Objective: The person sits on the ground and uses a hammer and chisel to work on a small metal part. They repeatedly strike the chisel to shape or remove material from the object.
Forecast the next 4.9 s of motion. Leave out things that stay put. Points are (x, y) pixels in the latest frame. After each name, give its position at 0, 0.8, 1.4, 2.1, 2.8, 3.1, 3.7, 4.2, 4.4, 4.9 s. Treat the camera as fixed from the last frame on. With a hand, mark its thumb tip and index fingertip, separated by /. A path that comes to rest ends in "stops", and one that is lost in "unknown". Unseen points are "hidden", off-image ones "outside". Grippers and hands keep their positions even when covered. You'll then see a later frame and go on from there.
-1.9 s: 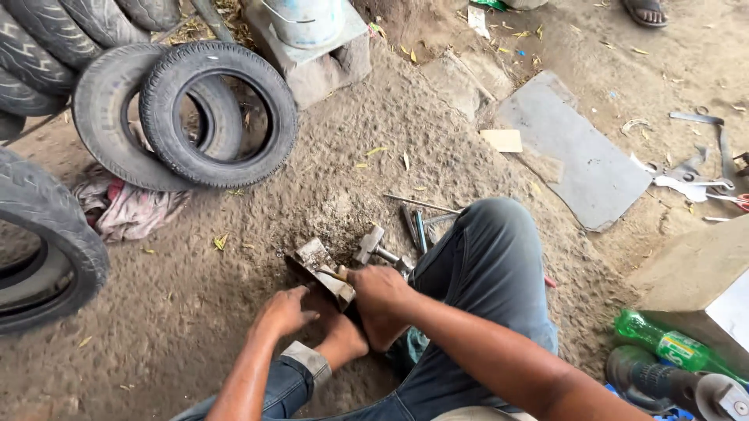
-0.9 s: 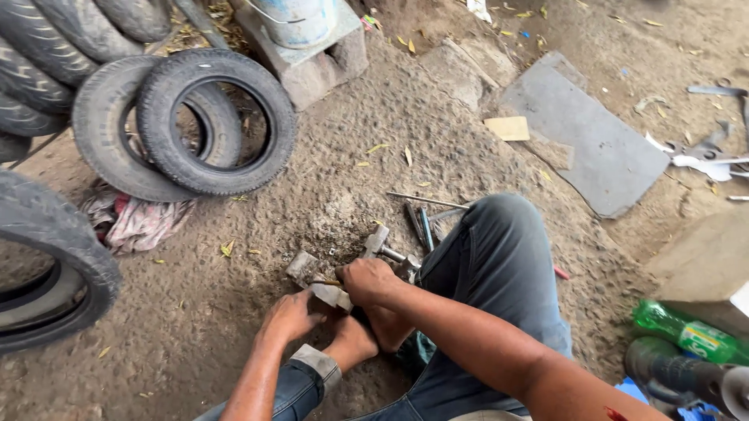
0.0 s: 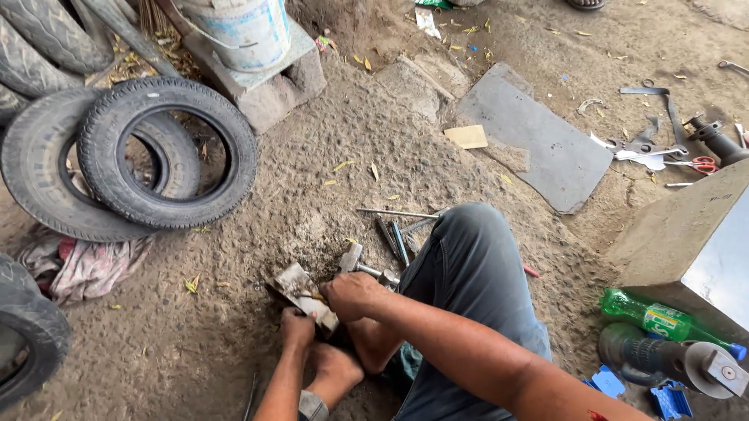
grimy cast metal engine part: (304, 297) (274, 305) stops
green-handled screwdriver with yellow shaft: (321, 295) hidden hidden (301, 316) (302, 282) (293, 271) (299, 302) (287, 270) (291, 286) (295, 285)
left hand: (315, 310)/(300, 309) (343, 331)/(332, 311) (245, 347)/(217, 337) (232, 351)/(202, 332) (242, 350)/(211, 331) (243, 348)/(217, 337) (239, 347)/(212, 334) (245, 345)/(218, 335) (241, 344)/(212, 330) (243, 347)/(215, 338)
right hand: (335, 299)/(332, 297) (336, 318)/(326, 306) (328, 305)/(327, 303) (311, 329)/(322, 319) (318, 287)/(311, 281) (305, 261)/(303, 259) (324, 296)/(325, 295) (303, 269)/(303, 267) (313, 282)/(317, 280) (311, 277)/(307, 274)

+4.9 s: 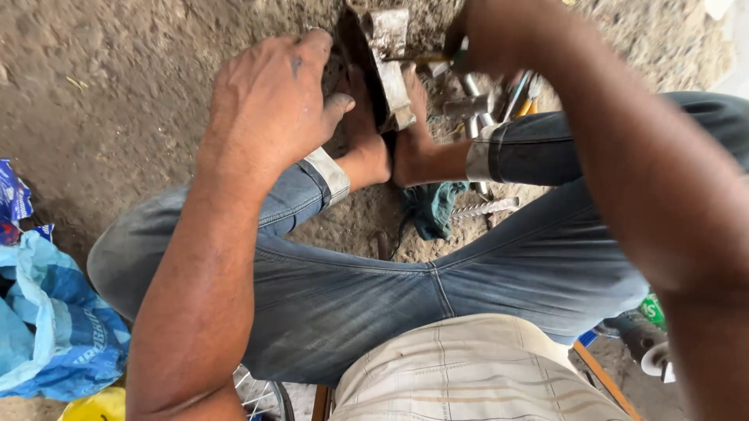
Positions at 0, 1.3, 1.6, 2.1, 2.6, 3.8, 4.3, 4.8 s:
green-handled screwdriver with yellow shaft: (431, 57) (413, 94) (412, 111) (419, 100) (416, 108) (430, 40) (428, 35) (479, 36)
left hand: (349, 98)/(319, 55) (357, 110)/(337, 57) (354, 112)/(338, 60) (347, 110)/(326, 71) (347, 111)/(328, 72) (359, 104)/(345, 40) (342, 112)/(324, 53) (346, 105)/(327, 54)
right hand: (463, 63)/(454, 54) (440, 137)/(440, 124) (422, 134)/(431, 124) (462, 126)/(436, 95) (429, 143)/(421, 105) (446, 34)/(467, 22) (451, 33)/(468, 15) (504, 40)/(515, 27)

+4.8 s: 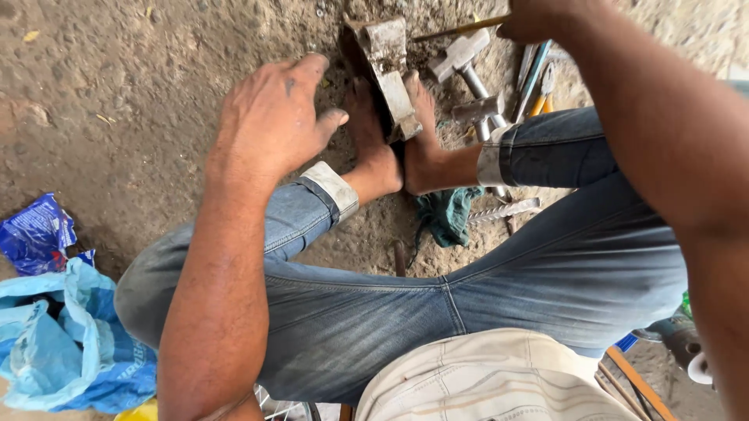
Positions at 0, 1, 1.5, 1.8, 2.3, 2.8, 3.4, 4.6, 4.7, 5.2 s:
green-handled screwdriver with yellow shaft: (480, 25) (412, 99) (438, 89) (417, 105) (421, 113) (389, 97) (367, 93) (374, 146) (390, 137) (397, 172)
left hand: (336, 120)/(313, 70) (334, 128)/(312, 75) (338, 133)/(322, 85) (339, 135)/(325, 86) (341, 134)/(326, 90) (405, 238)/(392, 122) (373, 212)/(354, 119) (392, 210)/(378, 126) (380, 203)/(381, 126) (398, 186)/(401, 130)
right hand: (506, 27)/(518, 11) (423, 159)/(425, 125) (469, 119)/(456, 99) (425, 152)/(443, 123) (433, 147)/(427, 109) (392, 129)/(399, 103) (359, 125)/(379, 101) (366, 134)/(372, 115) (376, 123)/(385, 107) (383, 185)/(400, 166)

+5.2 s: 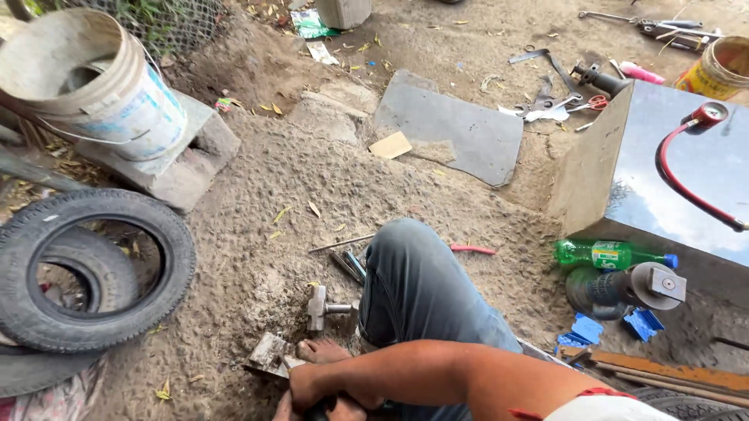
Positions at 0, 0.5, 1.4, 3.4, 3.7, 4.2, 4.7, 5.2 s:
grimy cast metal engine part: (274, 357) (274, 357) (291, 365) (294, 347) (293, 359) (292, 347) (277, 342) (279, 336)
green-handled screwdriver with yellow shaft: (309, 391) (329, 408) (268, 332) (266, 318) (270, 330) (259, 348) (281, 373) (273, 373)
left hand: (325, 395)/(295, 364) (285, 412)/(253, 386) (317, 391)/(304, 388) (255, 348)/(262, 354) (248, 353)/(257, 365) (222, 364)/(239, 369) (272, 347)/(261, 373) (272, 337)/(269, 364)
right hand: (298, 409)/(306, 385) (307, 394)/(304, 363) (287, 369)/(281, 340) (296, 336)/(293, 319) (285, 344)/(279, 324) (296, 348)/(277, 337) (324, 365)/(303, 358) (306, 368)/(292, 360)

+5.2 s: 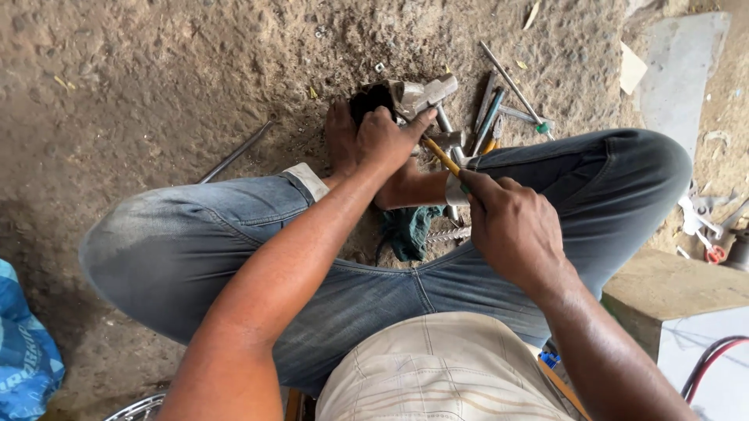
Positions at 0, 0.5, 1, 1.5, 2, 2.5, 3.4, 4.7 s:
grimy cast metal engine part: (389, 105) (382, 105) (385, 105) (395, 117) (396, 125) (379, 127) stops
green-handled screwdriver with yellow shaft: (442, 157) (431, 134) (448, 133) (458, 171) (466, 166) (443, 169) (442, 155) (434, 176)
left hand: (431, 116)/(387, 121) (423, 101)/(392, 121) (426, 109)/(391, 124) (424, 117)/(395, 111) (407, 150)/(388, 135) (385, 143)/(377, 139) (386, 150)/(377, 139) (381, 144)/(378, 137)
right hand: (473, 195)/(465, 171) (455, 168)/(448, 151) (476, 165)/(473, 150) (478, 214)/(477, 195) (483, 209)/(475, 185) (458, 217)/(458, 190) (446, 196)/(446, 172) (444, 207)/(458, 176)

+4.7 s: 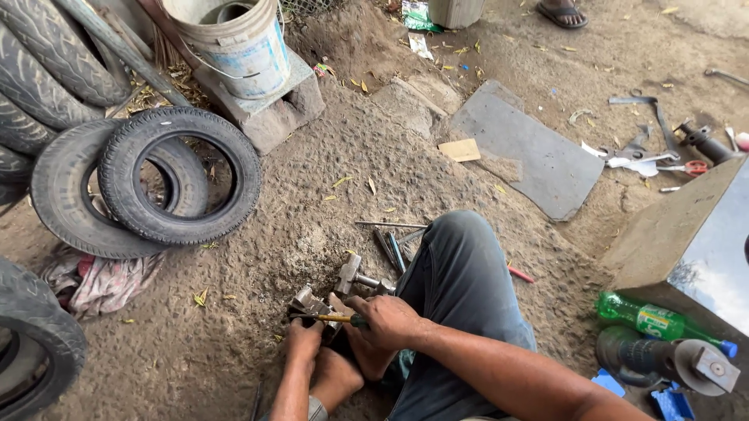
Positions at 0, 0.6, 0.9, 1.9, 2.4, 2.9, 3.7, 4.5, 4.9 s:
grimy cast metal engine part: (312, 313) (314, 316) (316, 315) (316, 308) (316, 302) (299, 307) (277, 306) stops
green-handled screwdriver with yellow shaft: (335, 318) (330, 317) (335, 317) hidden hidden hidden (300, 290) (318, 287) (322, 293)
left hand: (319, 321)/(316, 317) (332, 332)/(313, 328) (320, 334)/(313, 307) (358, 315)/(350, 299) (354, 310)/(347, 301) (343, 301)/(340, 278) (341, 273)/(335, 282) (343, 268)/(337, 280) (346, 281)/(337, 289)
right hand: (357, 330)/(351, 304) (354, 331)/(351, 316) (350, 334)/(353, 320) (350, 339)/(343, 321) (349, 331)/(348, 316) (358, 316)/(346, 300) (330, 288)/(327, 285) (330, 285)/(323, 272) (285, 293)/(277, 285)

